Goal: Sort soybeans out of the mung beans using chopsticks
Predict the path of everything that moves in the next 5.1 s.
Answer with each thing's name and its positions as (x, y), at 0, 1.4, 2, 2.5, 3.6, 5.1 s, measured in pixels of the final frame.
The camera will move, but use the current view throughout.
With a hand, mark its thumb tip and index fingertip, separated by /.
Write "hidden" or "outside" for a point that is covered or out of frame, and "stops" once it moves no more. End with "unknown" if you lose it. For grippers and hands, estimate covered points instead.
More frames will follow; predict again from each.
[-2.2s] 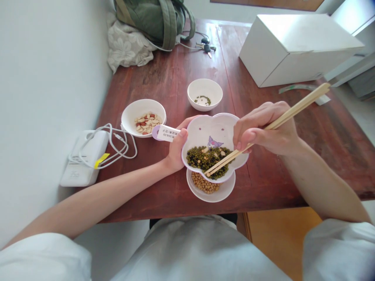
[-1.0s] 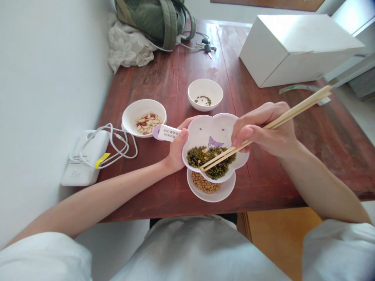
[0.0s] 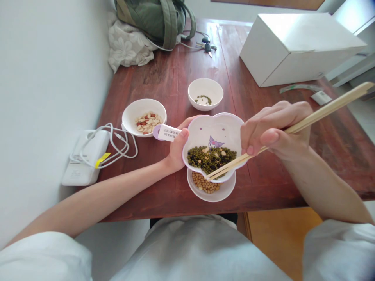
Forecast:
pair of wooden chopsticks: (286, 134) (265, 137) (265, 137) (267, 136) (266, 135) (288, 121)
right hand: (256, 142)/(248, 153) (232, 154)/(230, 153) (226, 152)/(229, 153) (229, 153)/(233, 154) (227, 150)/(230, 153) (256, 129)/(252, 136)

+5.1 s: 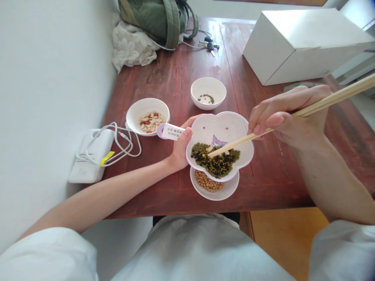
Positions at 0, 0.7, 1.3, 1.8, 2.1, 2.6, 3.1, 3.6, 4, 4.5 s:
pair of wooden chopsticks: (293, 118) (278, 123) (276, 130) (284, 128) (283, 127) (280, 128) (292, 123) (282, 127) (287, 126) (291, 126)
right hand: (261, 126)/(256, 134) (236, 137)/(241, 141) (250, 151)/(240, 149) (243, 151)/(247, 151) (238, 146)/(244, 149) (237, 147)/(242, 150) (255, 138)/(251, 146) (237, 146)/(244, 151) (241, 146)/(246, 150) (253, 147)/(251, 150)

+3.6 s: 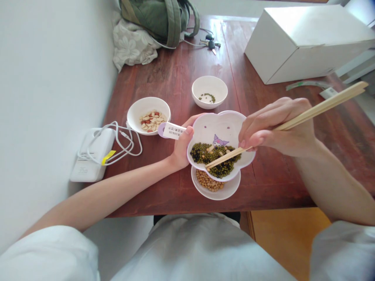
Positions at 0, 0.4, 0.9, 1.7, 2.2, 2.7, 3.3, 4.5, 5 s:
pair of wooden chopsticks: (284, 127) (289, 126) (293, 126) (281, 133) (292, 129) (287, 130) (287, 136) stops
right hand: (238, 146)/(245, 151) (242, 147)/(247, 150) (254, 148)/(252, 150) (238, 158)/(240, 154) (246, 150)/(249, 150) (235, 147)/(244, 152) (235, 156)/(241, 155) (244, 153)/(250, 154) (240, 163)/(244, 156)

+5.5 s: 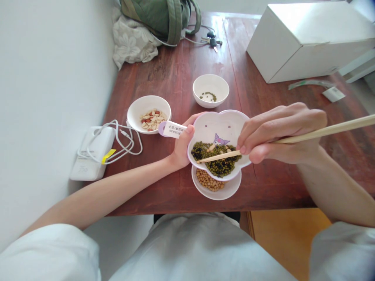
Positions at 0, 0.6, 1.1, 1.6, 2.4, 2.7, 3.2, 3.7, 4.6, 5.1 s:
pair of wooden chopsticks: (290, 140) (289, 140) (289, 135) (279, 127) (285, 121) (280, 122) (279, 125) (283, 137) (324, 192) (230, 246)
right hand: (241, 165)/(245, 161) (241, 164)/(244, 160) (246, 159)/(250, 157) (249, 157)/(249, 154) (246, 144)/(248, 143) (249, 149)/(246, 146) (250, 152)/(251, 149) (245, 158)/(249, 157) outside/(315, 192) (221, 236)/(217, 236)

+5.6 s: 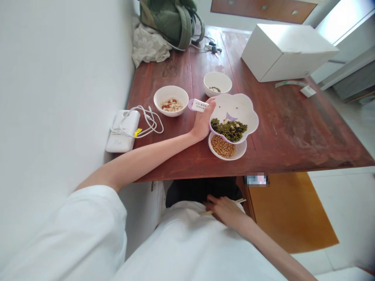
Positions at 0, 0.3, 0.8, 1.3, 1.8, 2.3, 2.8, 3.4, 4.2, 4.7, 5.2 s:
pair of wooden chopsticks: (226, 207) (222, 223) (217, 196) (222, 195) (296, 143) (281, 117) (267, 93) (281, 84) (284, 78) (283, 80) (280, 96)
right hand: (211, 212)/(206, 210) (207, 231)/(205, 234) (209, 197)/(205, 195) (211, 200)/(210, 198) (263, 139)/(258, 135) unknown

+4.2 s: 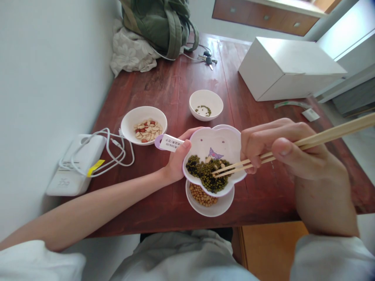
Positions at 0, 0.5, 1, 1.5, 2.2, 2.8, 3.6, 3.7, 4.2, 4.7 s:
pair of wooden chopsticks: (290, 149) (288, 149) (282, 178) (291, 144) (288, 150) (286, 148) (302, 141) (306, 143) stops
right hand: (279, 156)/(269, 178) (273, 156)/(268, 179) (362, 152)/(291, 190) (294, 135)/(266, 162) (289, 141)/(267, 168) (279, 147)/(268, 170) (282, 133)/(282, 161) (291, 129)/(291, 161) (281, 139)/(282, 162) (275, 140)/(277, 161)

